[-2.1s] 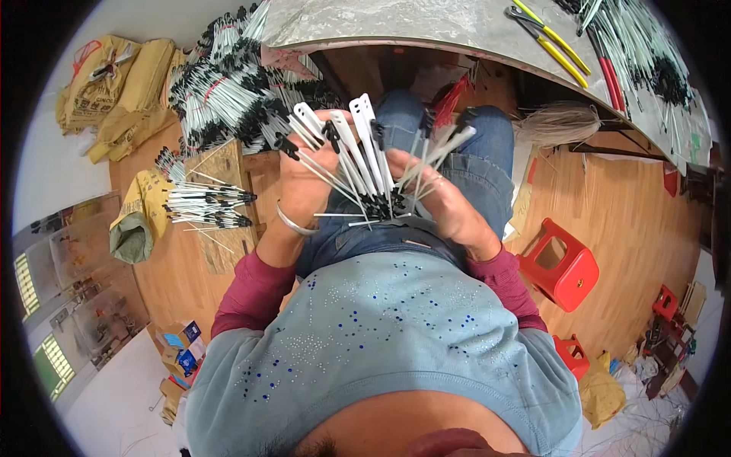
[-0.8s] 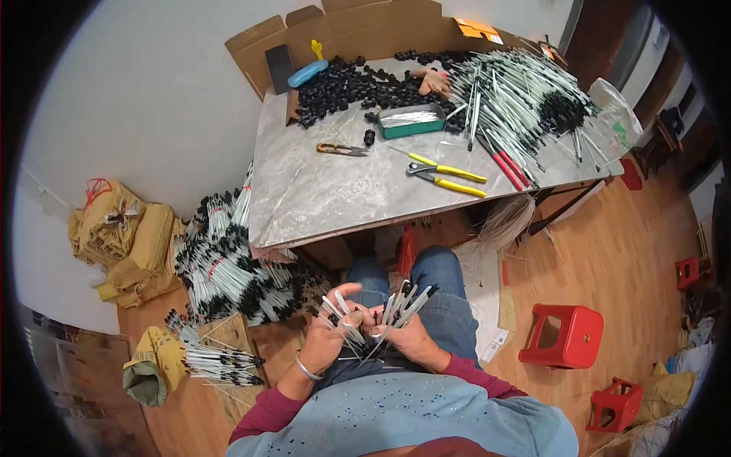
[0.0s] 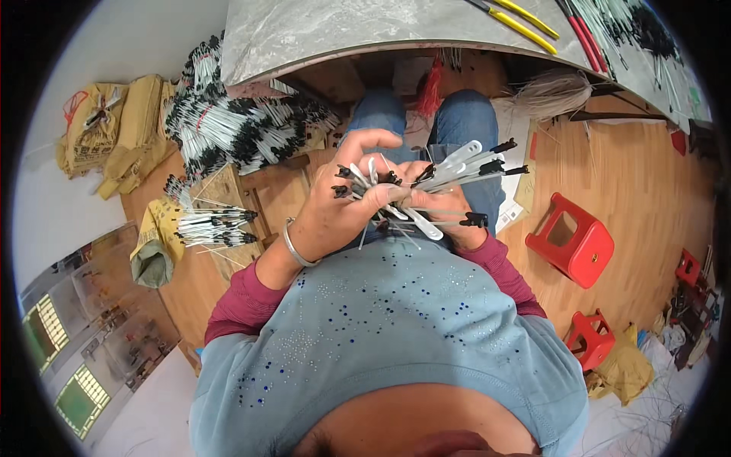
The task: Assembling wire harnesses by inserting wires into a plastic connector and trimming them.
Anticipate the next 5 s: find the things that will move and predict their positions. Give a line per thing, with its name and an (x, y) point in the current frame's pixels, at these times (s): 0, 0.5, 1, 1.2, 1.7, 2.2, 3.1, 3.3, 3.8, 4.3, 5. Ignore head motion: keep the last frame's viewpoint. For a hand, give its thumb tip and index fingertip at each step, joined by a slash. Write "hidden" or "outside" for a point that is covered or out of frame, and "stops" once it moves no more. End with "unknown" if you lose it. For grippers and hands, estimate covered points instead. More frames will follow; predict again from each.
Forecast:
bundle of white ribs with black tips: (411, 192) (389, 187) (388, 159) (403, 140) (418, 147) (397, 175) (386, 164) stops
black plastic tubular connector: hidden hidden hidden outside outside (398, 149) (360, 91) (362, 93) (390, 134) (390, 135) (388, 141)
left hand: (394, 192)/(396, 152) (304, 216)/(385, 121) outside outside outside (388, 156)/(401, 146) (339, 73)/(361, 65) (344, 77)/(363, 68) (373, 140)/(394, 128) (377, 131)/(395, 131) (392, 118)/(393, 140)
right hand: (404, 197)/(395, 186) (388, 191)/(385, 180) (379, 171)/(378, 167) (395, 147)/(392, 146) (414, 155)/(412, 153) (397, 179)/(392, 170) (390, 167)/(383, 155) (392, 170)/(383, 156) (391, 166)/(385, 152) (389, 165)/(385, 152) (389, 168)/(385, 158)

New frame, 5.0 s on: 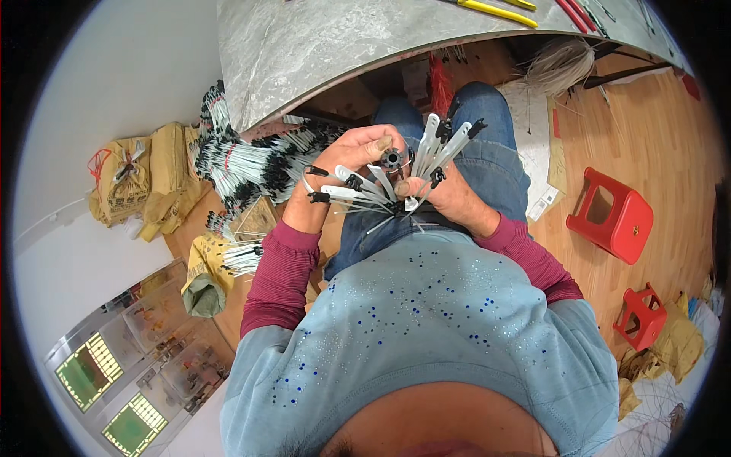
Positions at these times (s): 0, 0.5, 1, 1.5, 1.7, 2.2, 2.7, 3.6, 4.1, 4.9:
bundle of white ribs with black tips: (397, 183) (397, 185) (404, 173) (404, 170) (402, 167) (398, 162) (392, 174) (423, 199) (433, 210) (442, 213)
black plastic tubular connector: (392, 159) (393, 161) (397, 151) (399, 150) (396, 150) (391, 142) (389, 159) (417, 181) (433, 196) (440, 205)
left hand: (389, 138)/(398, 157) (392, 142)/(398, 161) (321, 136)/(372, 118) (401, 180)/(389, 141) (399, 172)/(387, 140) (389, 153)/(383, 133) (384, 173)/(385, 151) (415, 195)/(412, 169) (436, 211)/(434, 186) (438, 216)/(445, 195)
right hand: (401, 182)/(397, 173) (402, 181)/(397, 171) (406, 174)/(402, 162) (403, 175)/(400, 161) (402, 175)/(397, 159) (397, 172)/(397, 156) (422, 172)/(406, 147) (433, 194)/(431, 188) (447, 186)/(439, 184) (449, 197)/(461, 184)

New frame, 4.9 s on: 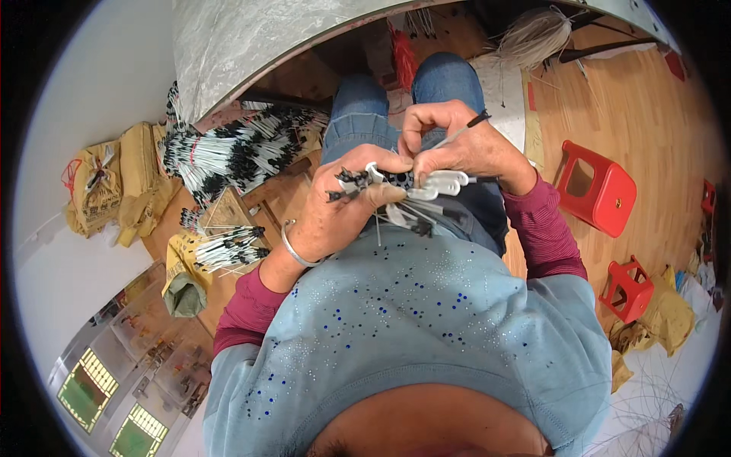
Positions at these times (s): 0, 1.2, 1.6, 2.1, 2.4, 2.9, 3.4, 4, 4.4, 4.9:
bundle of white ribs with black tips: (402, 189) (384, 150) (400, 156) (399, 196) (401, 205) (407, 216) (406, 136) (411, 118) (380, 133) (374, 134)
black plastic tubular connector: (399, 179) (378, 140) (392, 157) (396, 187) (403, 193) (404, 203) hidden hidden hidden hidden
left hand: (397, 192)/(403, 168) (360, 162)/(362, 106) (381, 177)/(381, 130) (348, 168)/(369, 144) (382, 201)/(374, 193) (389, 208)/(393, 186) (371, 109)/(377, 108) (412, 155)/(392, 111) (378, 131)/(368, 106) (363, 116)/(346, 87)
right hand: (409, 171)/(422, 155) (386, 149)/(382, 132) (398, 162)/(390, 140) (383, 195)/(394, 172) (388, 203)/(394, 184) (387, 220)/(384, 194) (406, 134)/(402, 125) (395, 122)/(392, 126) (410, 161)/(380, 130) (396, 122)/(400, 112)

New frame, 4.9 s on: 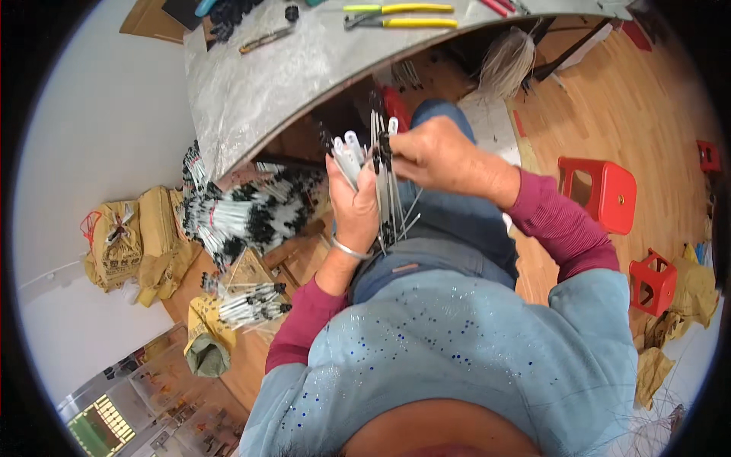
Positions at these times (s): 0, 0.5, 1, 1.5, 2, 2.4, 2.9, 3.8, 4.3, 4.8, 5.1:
bundle of white ribs with black tips: (375, 177) (365, 198) (354, 194) (342, 205) (324, 216) (350, 208) (362, 208) (354, 221) (358, 221) (362, 218) (373, 221)
black plastic tubular connector: hidden hidden hidden hidden hidden (344, 212) (353, 216) (345, 220) (351, 218) (357, 218) (363, 216)
yellow-handled cutting pliers: (396, 16) (396, 16) (396, 16) (396, 16) (407, 9) (412, 192) (396, 188) (416, 228) (415, 232) (421, 230) (423, 207)
left hand: (363, 163)/(345, 141) (359, 185)/(355, 182) (351, 181)/(353, 179) (329, 192)/(328, 193) (328, 211)/(317, 205) (367, 211)/(359, 199) (373, 218)/(367, 198) (380, 242)/(358, 201) (390, 242)/(365, 201) (399, 244)/(374, 204) (401, 237)/(377, 203)
right hand: (391, 163)/(393, 154) (367, 184)/(385, 199) (363, 177)/(369, 173) (367, 117)/(366, 124) (401, 7)/(411, 2) (435, 211)/(399, 195) (438, 184)/(396, 180) (418, 236)/(412, 230) (414, 239)/(424, 251) (423, 230)/(429, 251) (447, 228)/(424, 200)

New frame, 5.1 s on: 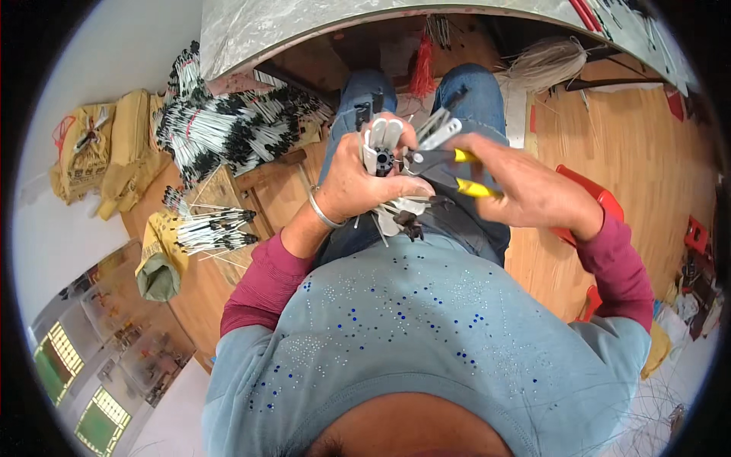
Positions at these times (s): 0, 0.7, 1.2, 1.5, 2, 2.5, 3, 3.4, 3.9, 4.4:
bundle of white ribs with black tips: (394, 169) (397, 157) (416, 180) (419, 186) (418, 206) (410, 194) (414, 184) (407, 174) (408, 184) (406, 189)
black plastic tubular connector: (384, 161) (383, 153) (398, 176) (400, 180) (401, 193) (395, 182) (405, 179) (401, 170) (399, 176) (396, 179)
yellow-handled cutting pliers: (452, 171) (449, 158) (453, 203) (451, 205) (452, 228) (451, 221) (457, 218) (455, 209) (457, 215) (454, 220)
left hand: (420, 197)/(406, 151) (426, 194)/(405, 149) (428, 209)/(411, 173) (426, 215)/(413, 179) (427, 236)/(414, 204) (427, 231)/(418, 181) (431, 230)/(420, 181) (429, 211)/(409, 166) (429, 220)/(410, 180) (431, 219)/(409, 188)
right hand: (472, 203)/(455, 164) (457, 186)/(452, 147) (449, 222)/(445, 227) (439, 220)/(450, 230) (432, 243)/(435, 239) (440, 236)/(446, 226) (461, 235)/(459, 213) (460, 226)/(456, 206) (445, 229)/(447, 217) (439, 232)/(441, 227)

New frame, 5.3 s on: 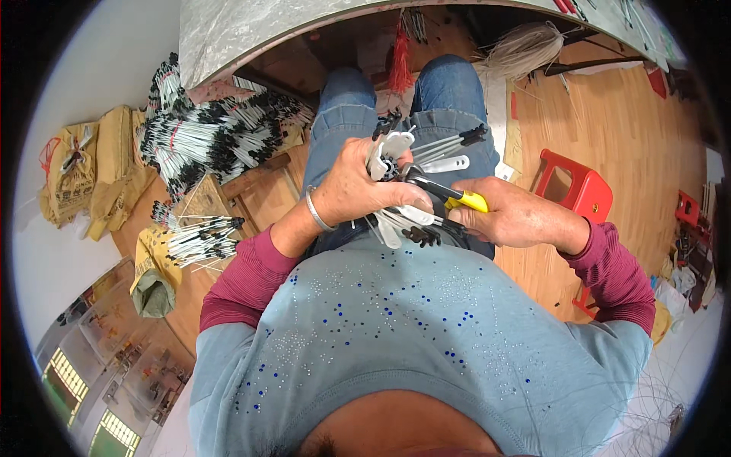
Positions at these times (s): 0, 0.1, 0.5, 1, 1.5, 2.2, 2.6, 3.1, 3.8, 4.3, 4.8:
bundle of white ribs with black tips: (400, 177) (402, 181) (422, 158) (142, 303) (169, 275) (178, 282) (175, 256) stops
yellow-handled cutting pliers: (451, 199) (453, 202) (465, 184) (348, 84) outside outside outside outside stops
few white hinged ribs: hidden hidden hidden hidden hidden hidden hidden hidden outside (369, 27) (320, 99)
left hand: (419, 202)/(398, 174) (422, 200)/(401, 175) (427, 177)/(406, 152) (160, 255)/(162, 240) (191, 274)/(194, 267) (204, 263)/(214, 275) (210, 269)/(212, 261) (184, 255)/(185, 258) (147, 45)/(145, 29) outside/(360, 4) (282, 62)/(296, 78)
right hand: (447, 220)/(453, 219) (447, 220)/(454, 217) (455, 189)/(448, 174) (349, 100)/(351, 88) outside outside outside outside outside outside outside

